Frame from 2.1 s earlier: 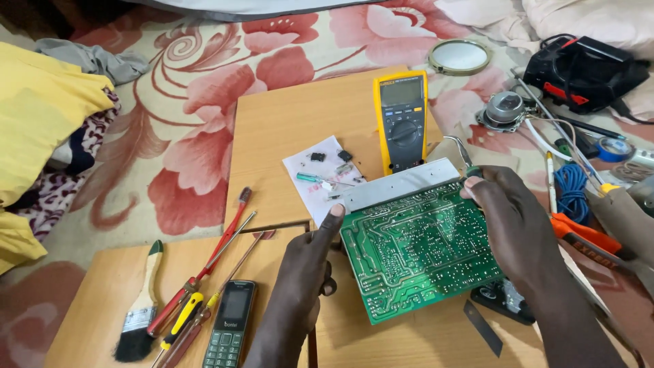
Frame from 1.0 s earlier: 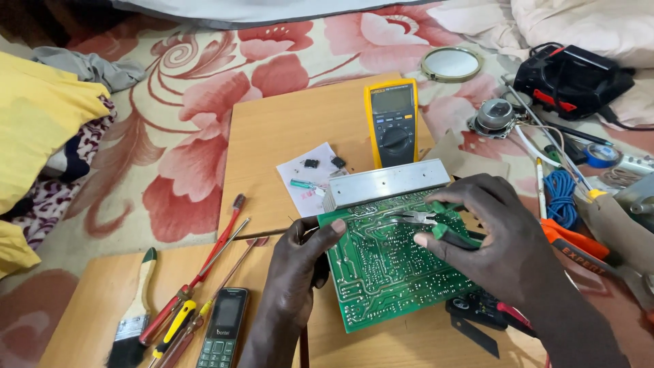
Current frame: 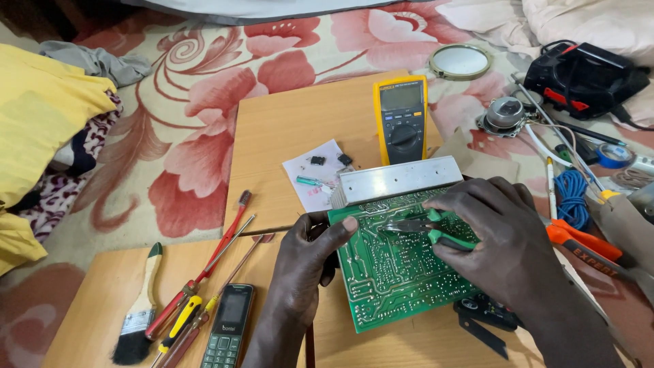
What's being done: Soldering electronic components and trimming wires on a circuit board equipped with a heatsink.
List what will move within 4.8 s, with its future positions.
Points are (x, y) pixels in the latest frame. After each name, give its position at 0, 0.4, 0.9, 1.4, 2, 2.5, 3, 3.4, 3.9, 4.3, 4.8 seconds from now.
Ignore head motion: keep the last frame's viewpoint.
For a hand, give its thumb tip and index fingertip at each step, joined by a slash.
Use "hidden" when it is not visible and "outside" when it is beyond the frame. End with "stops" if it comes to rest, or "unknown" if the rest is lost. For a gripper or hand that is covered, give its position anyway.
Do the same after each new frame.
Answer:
green circuit board with heatsink: (407, 245) (408, 245) (408, 245) (406, 247) (405, 247) (405, 247) (408, 251) (407, 256) (407, 260) (377, 265) (335, 246)
green-handled pliers: (431, 228) (433, 228) (439, 223) (422, 218) (411, 218) (407, 217) (465, 199) (460, 203) (525, 205) (506, 215) hidden
left hand: (352, 223)/(343, 217) (352, 223)/(342, 219) (353, 224)/(344, 219) (353, 225)/(343, 220) (353, 225)/(343, 221) (352, 224)/(346, 223) (350, 226)/(334, 249) (352, 231)/(332, 253) (345, 228)/(331, 253) (311, 230)/(320, 235) (272, 222)/(286, 224)
right hand: (443, 236)/(429, 203) (436, 247)/(431, 205) (446, 236)/(435, 198) (407, 228)/(418, 206) (394, 229)/(405, 208) (396, 227)/(412, 205) (447, 205)/(464, 189) (443, 210)/(462, 192) (504, 204)/(510, 223) (490, 214)/(499, 220) (445, 254)/(437, 235)

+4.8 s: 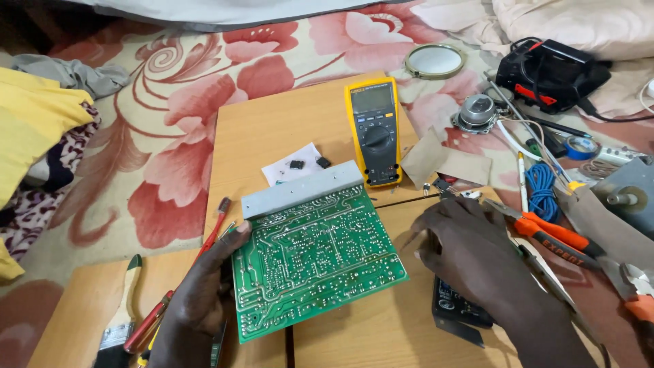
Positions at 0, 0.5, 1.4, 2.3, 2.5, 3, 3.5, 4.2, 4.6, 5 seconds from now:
green circuit board with heatsink: (315, 249) (361, 255) (374, 268) stops
short piece of solder wire: hidden hidden hidden hidden (321, 251) (327, 247) (327, 247) (329, 265) (319, 259) (294, 224)
left hand: (250, 229)/(265, 230) (290, 231)/(305, 231) (323, 251)/(295, 232) (321, 241)/(302, 229) (323, 245)/(325, 240) (330, 244)/(333, 244) (332, 246)/(333, 244) (335, 249)/(329, 251) (332, 246)/(331, 244) (324, 241)/(310, 236)
right hand: (424, 252)/(416, 234) (446, 194)/(437, 198) (401, 219)/(423, 189) (400, 218)/(417, 192) stops

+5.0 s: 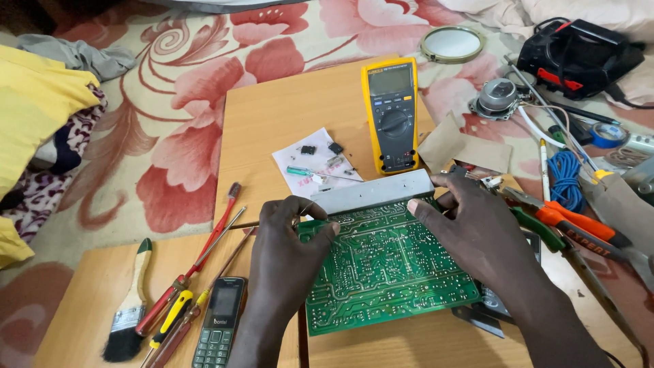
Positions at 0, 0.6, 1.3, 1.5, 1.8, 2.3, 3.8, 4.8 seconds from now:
short piece of solder wire: (306, 210) (304, 216) (300, 216) (298, 215) (298, 215) (298, 216) (334, 229) (332, 229)
left hand: (336, 228)/(321, 222) (343, 231)/(312, 224) (338, 231)/(309, 219) (338, 231)/(308, 219) (334, 234)/(307, 218) (333, 234)/(306, 218) (335, 241)/(340, 237) (335, 240)/(339, 236)
right hand: (414, 205)/(432, 176) (414, 205)/(431, 176) (411, 208)/(417, 184) (409, 208)/(419, 184) (357, 243)/(351, 226) (358, 246)/(348, 238) (426, 198)/(420, 186) (420, 198)/(419, 186)

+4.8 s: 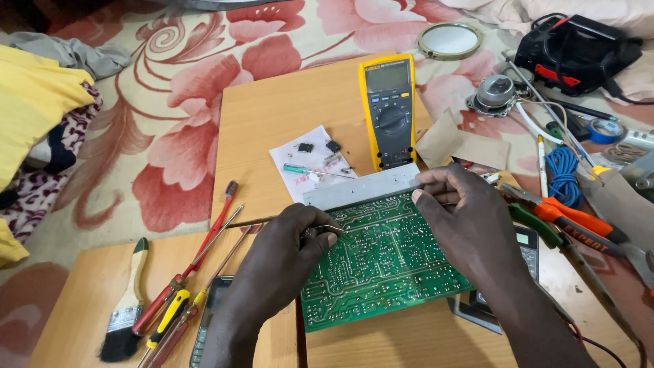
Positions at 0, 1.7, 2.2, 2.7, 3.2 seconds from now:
green circuit board with heatsink: (378, 248) (364, 247) stops
short piece of solder wire: (330, 227) hidden (461, 345) hidden hidden
right hand: (418, 195)/(417, 183) (535, 195)/(535, 204) (570, 200)/(566, 209) (537, 237)/(540, 250) outside

